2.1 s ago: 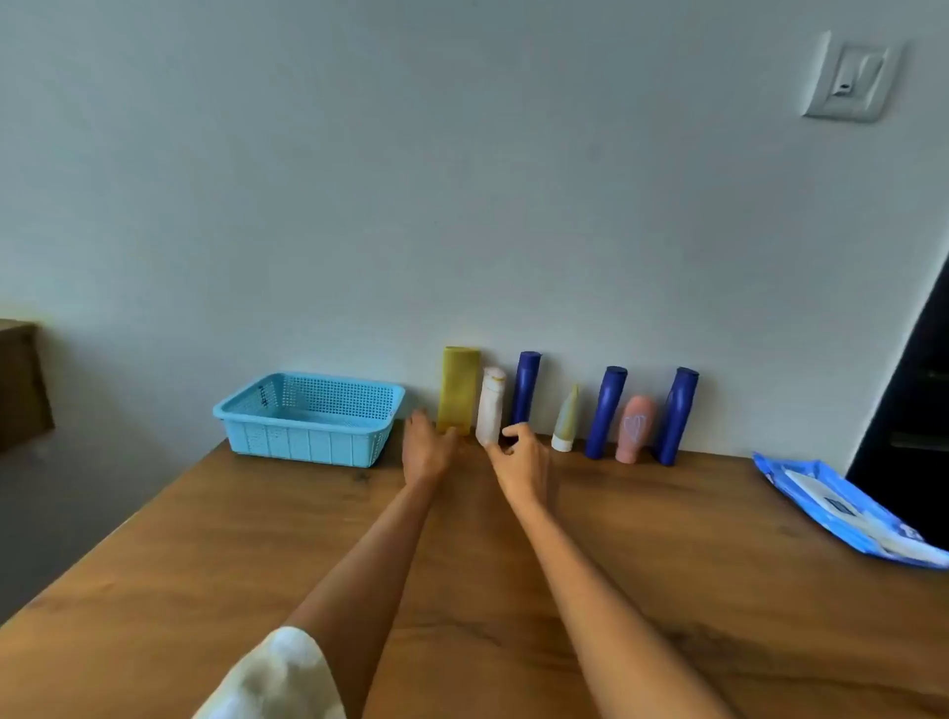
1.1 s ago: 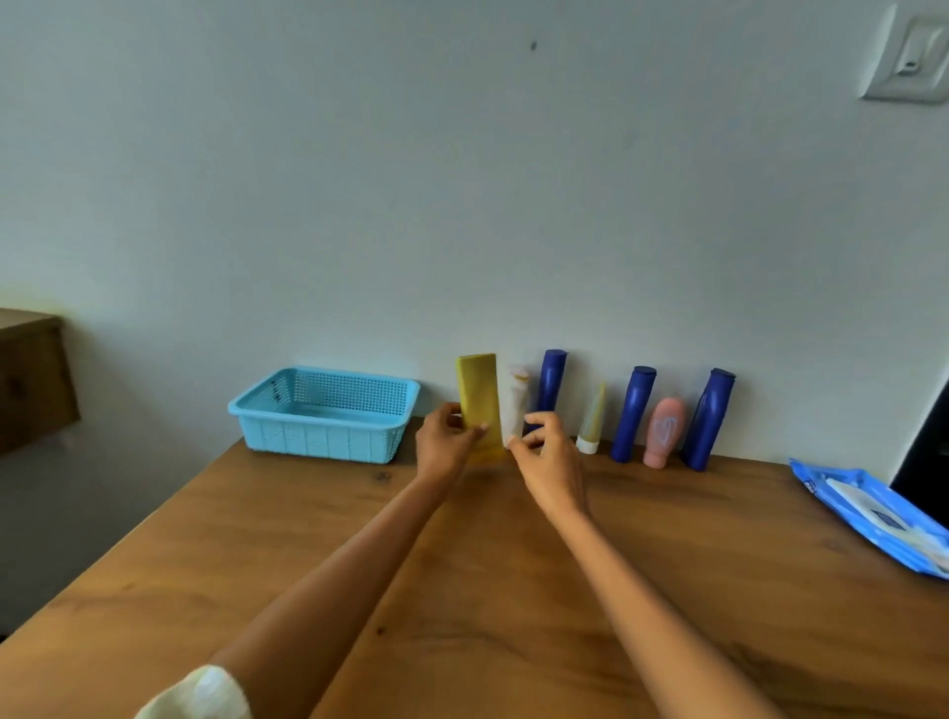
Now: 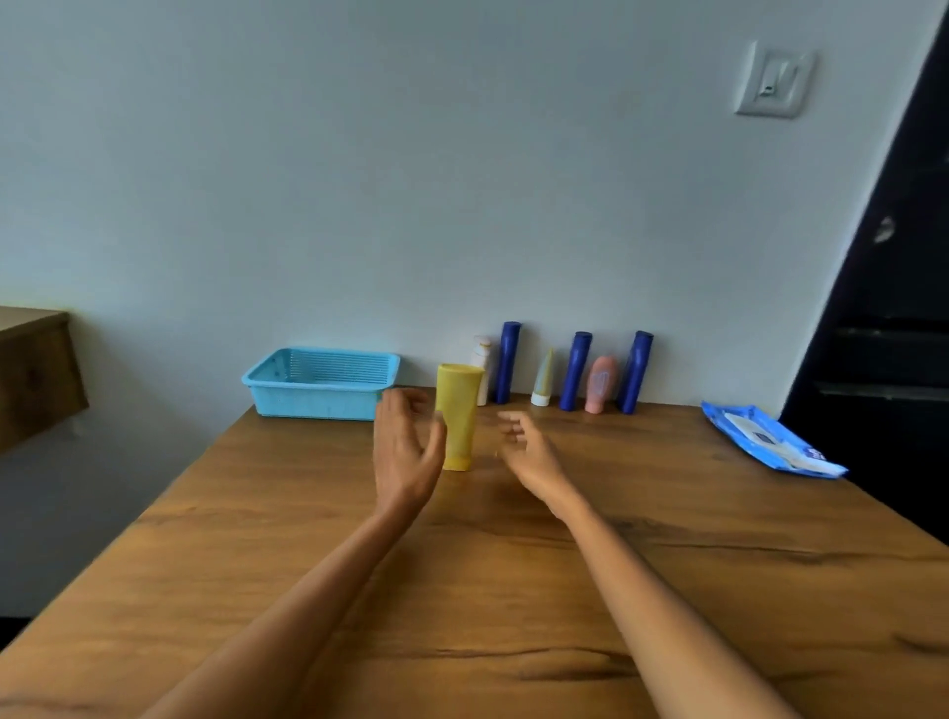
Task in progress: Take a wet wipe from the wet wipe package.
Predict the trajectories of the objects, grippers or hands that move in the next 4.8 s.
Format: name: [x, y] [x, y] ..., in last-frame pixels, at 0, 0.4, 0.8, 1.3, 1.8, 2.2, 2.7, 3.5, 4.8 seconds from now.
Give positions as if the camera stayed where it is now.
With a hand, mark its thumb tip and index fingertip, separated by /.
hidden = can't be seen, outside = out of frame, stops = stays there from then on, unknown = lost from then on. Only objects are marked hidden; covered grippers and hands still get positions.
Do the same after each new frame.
blue wet wipe package: [768, 440] [768, 440] [761, 436] [770, 514] [729, 511] [726, 509] [740, 510] [736, 506] [744, 509]
left hand: [437, 410]/[426, 403] [702, 458]/[698, 437] [704, 462]/[702, 444] [754, 490]/[733, 448] [736, 525]/[696, 465] [746, 532]/[683, 457] [760, 502]/[680, 428] [711, 493]/[662, 444] [725, 484]/[686, 427]
right hand: [495, 448]/[496, 417] [732, 439]/[720, 420] [760, 447]/[754, 454] [810, 521]/[780, 535] [720, 497]/[750, 511] [715, 503]/[742, 496] [729, 436]/[720, 461] [734, 495]/[722, 492] [775, 474]/[765, 475]

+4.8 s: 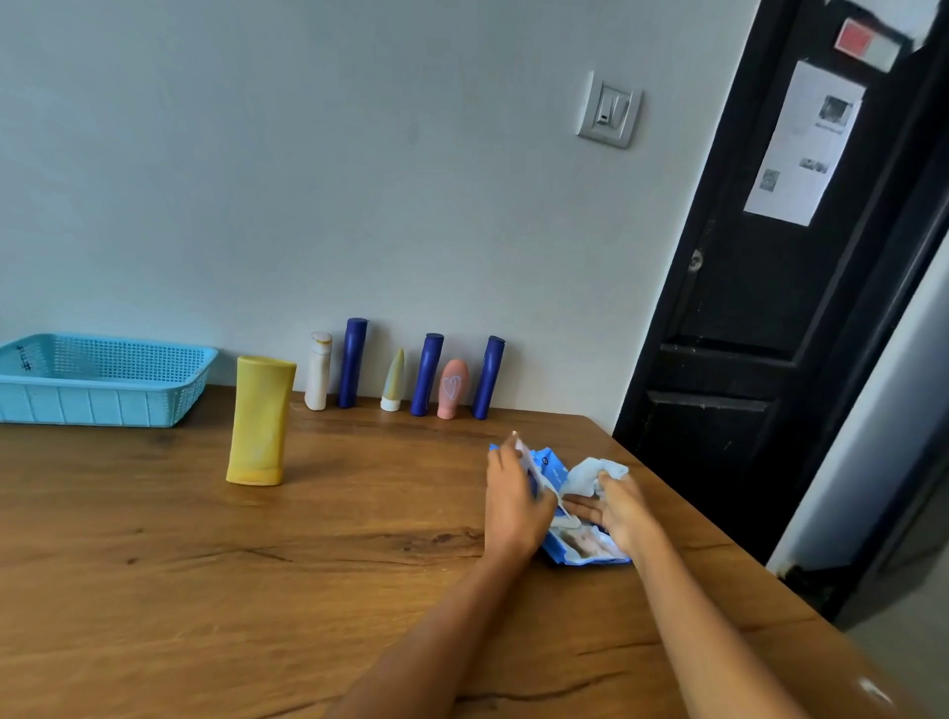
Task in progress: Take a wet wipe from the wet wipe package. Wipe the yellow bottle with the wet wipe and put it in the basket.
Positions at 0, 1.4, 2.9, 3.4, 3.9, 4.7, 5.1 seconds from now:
yellow bottle: [261, 421] [261, 421] [265, 409] [257, 389] [262, 325] [242, 283] [231, 260]
white wet wipe: [592, 476] [582, 441] [319, 425] [305, 404] [349, 313] [276, 298] [284, 274]
left hand: [549, 487]/[518, 431] [549, 466]/[541, 453] [297, 455]/[235, 412] [279, 426]/[252, 402] [263, 347]/[257, 321] [231, 295]/[265, 292] [220, 277]/[262, 267]
right hand: [598, 475]/[592, 477] [583, 433]/[584, 429] [320, 422]/[319, 404] [306, 397]/[299, 382] [356, 303]/[351, 289] [275, 268]/[275, 266] [257, 273]/[287, 242]

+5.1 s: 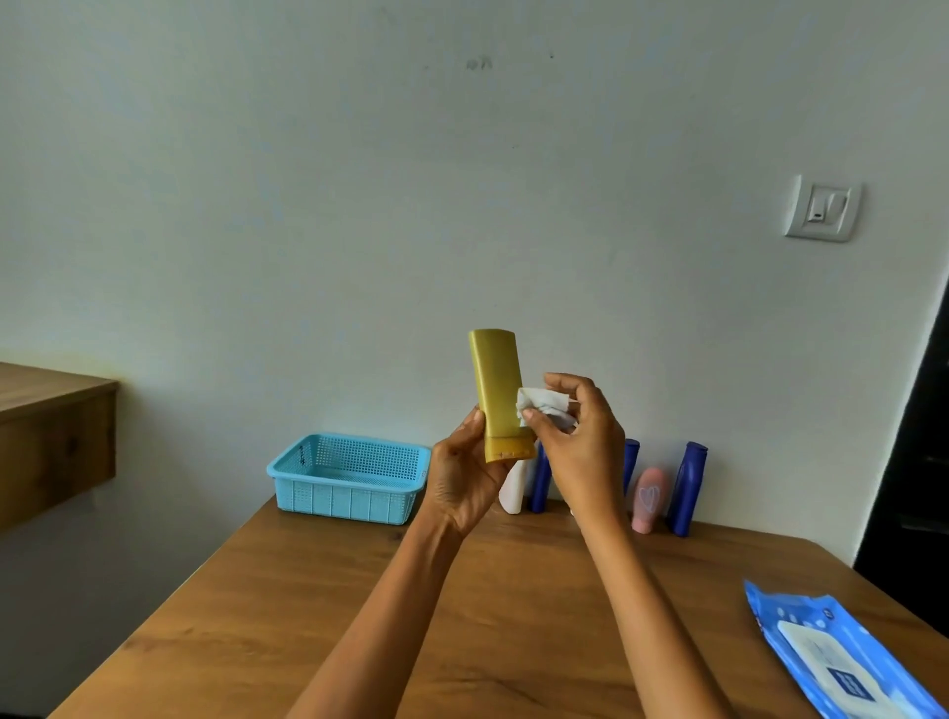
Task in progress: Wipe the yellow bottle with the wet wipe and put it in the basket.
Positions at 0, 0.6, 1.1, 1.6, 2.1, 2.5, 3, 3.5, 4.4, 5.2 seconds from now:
yellow bottle: [501, 394] [512, 391] [511, 397] [528, 409] [526, 411] [526, 411] [521, 417] [530, 434] [508, 436] [502, 438]
white wet wipe: [544, 406] [525, 414] [514, 433] [546, 437] [544, 423] [541, 409] [529, 429] [527, 417] [531, 454] [515, 459]
left hand: [503, 413]/[520, 397] [511, 417]/[527, 403] [510, 426]/[527, 409] [526, 430]/[545, 416] [522, 434]/[539, 414] [521, 435]/[535, 413] [517, 436]/[536, 421] [522, 452]/[542, 436] [502, 450]/[519, 436] [497, 457]/[512, 434]
right hand: [524, 406]/[546, 377] [511, 415]/[516, 402] [502, 435]/[513, 424] [532, 419]/[539, 416] [534, 416]/[540, 410] [532, 408]/[547, 396] [521, 421]/[530, 417] [518, 414]/[531, 404] [517, 445]/[521, 432] [501, 449]/[505, 436]

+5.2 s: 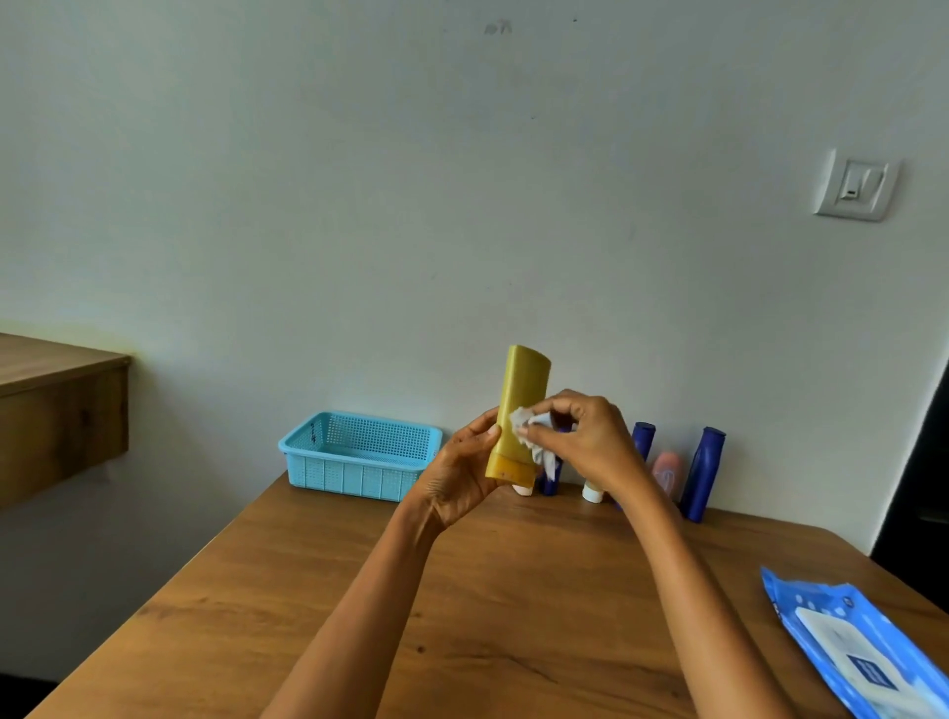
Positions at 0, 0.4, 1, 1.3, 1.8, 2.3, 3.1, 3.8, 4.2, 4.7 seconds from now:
yellow bottle: [519, 415] [524, 438] [517, 450] [515, 427] [523, 443] [519, 433] [492, 417] [519, 442] [500, 408] [552, 413]
white wet wipe: [532, 436] [551, 396] [583, 382] [536, 415] [542, 411] [509, 436] [509, 456] [556, 396] [527, 418] [588, 409]
left hand: [515, 432]/[530, 411] [515, 451]/[538, 430] [506, 464]/[530, 446] [511, 441]/[527, 424] [517, 453]/[535, 436] [515, 451]/[532, 434] [489, 444]/[504, 416] [510, 460]/[534, 435] [502, 426]/[501, 401] [558, 430]/[532, 393]
right hand: [518, 426]/[522, 413] [544, 396]/[547, 383] [584, 382]/[589, 367] [533, 418]/[530, 395] [536, 412]/[535, 394] [504, 434]/[505, 420] [504, 461]/[493, 444] [559, 401]/[557, 378] [527, 417]/[525, 402] [562, 412]/[563, 409]

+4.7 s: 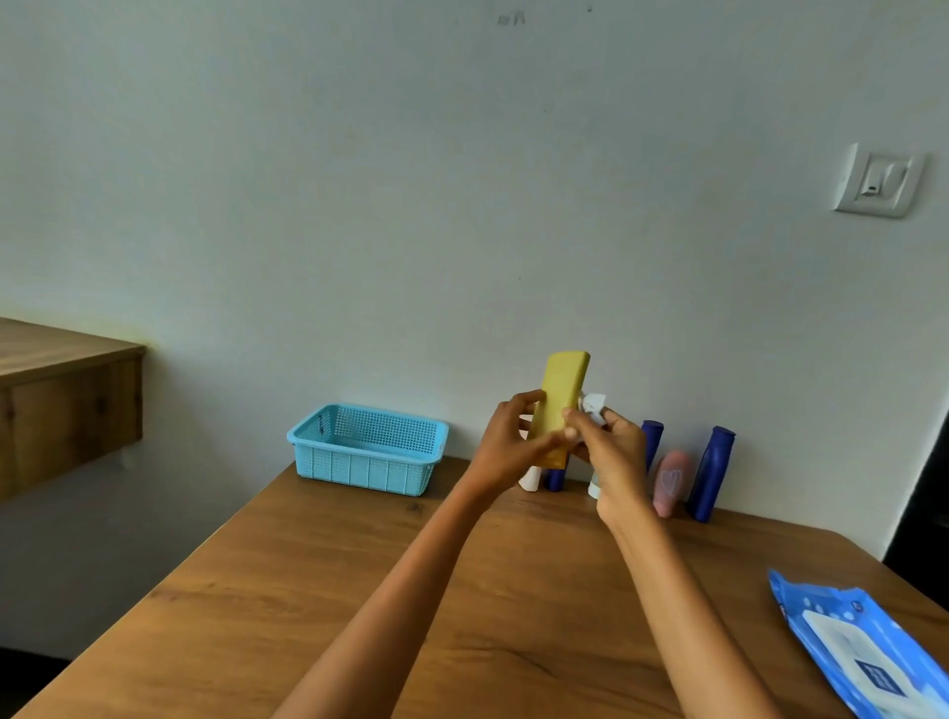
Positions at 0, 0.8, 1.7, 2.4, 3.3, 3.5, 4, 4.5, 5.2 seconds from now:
yellow bottle: [558, 409] [493, 392] [514, 410] [508, 407] [532, 421] [531, 423] [535, 425] [534, 418] [531, 402]
white wet wipe: [595, 406] [508, 419] [520, 423] [517, 431] [553, 399] [524, 398] [541, 406] [546, 376] [540, 336]
left hand: [563, 426]/[538, 389] [486, 396]/[505, 399] [513, 410]/[521, 408] [504, 410]/[524, 408] [531, 424]/[546, 410] [530, 425]/[546, 411] [532, 431]/[546, 412] [537, 425]/[538, 412] [530, 407]/[549, 391]
right hand: [568, 408]/[569, 405] [506, 419]/[497, 404] [515, 418]/[519, 409] [518, 431]/[509, 417] [551, 393]/[551, 381] [527, 395]/[523, 383] [534, 392]/[537, 384] [548, 391]/[548, 361] [539, 339]/[536, 330]

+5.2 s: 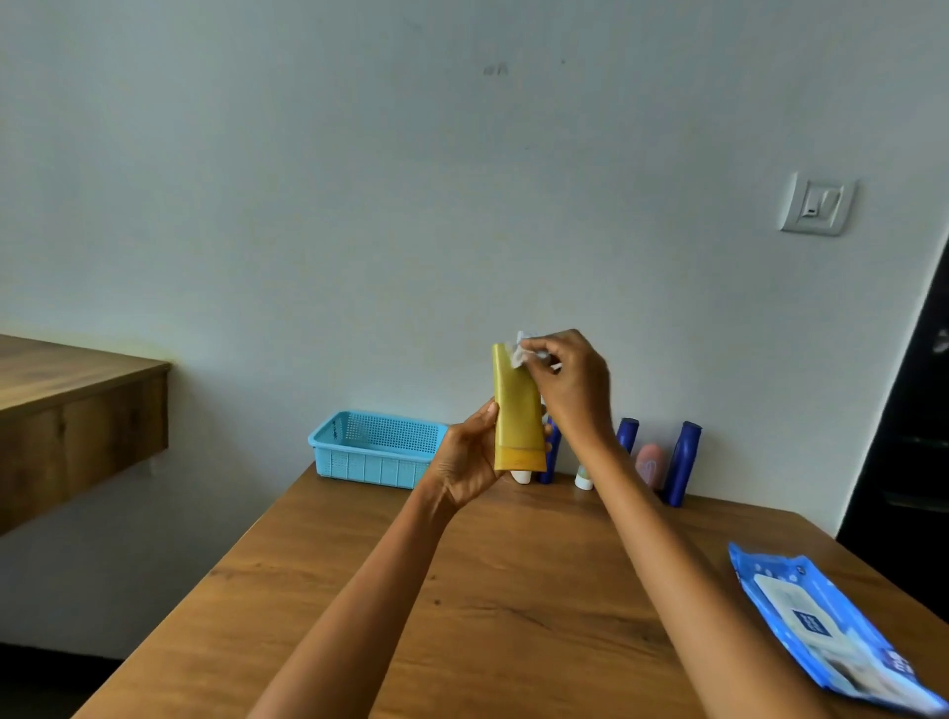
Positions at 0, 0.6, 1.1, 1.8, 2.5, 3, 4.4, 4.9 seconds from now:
yellow bottle: [519, 406] [503, 424] [500, 425] [499, 421] [481, 426] [475, 433] [445, 427] [435, 425]
white wet wipe: [525, 351] [501, 399] [487, 410] [488, 383] [477, 398] [480, 425] [472, 468] [484, 441]
left hand: [518, 410]/[534, 396] [500, 430]/[518, 413] [501, 425]/[514, 411] [486, 420]/[502, 410] [474, 432]/[496, 418] [455, 430]/[479, 429] [445, 426]/[450, 440] [441, 419]/[435, 437]
right hand: [524, 354]/[522, 347] [499, 398]/[496, 391] [491, 405]/[484, 399] [503, 379]/[491, 368] [485, 402]/[474, 386] [493, 425]/[480, 411] [486, 460]/[473, 454] [490, 448]/[492, 430]

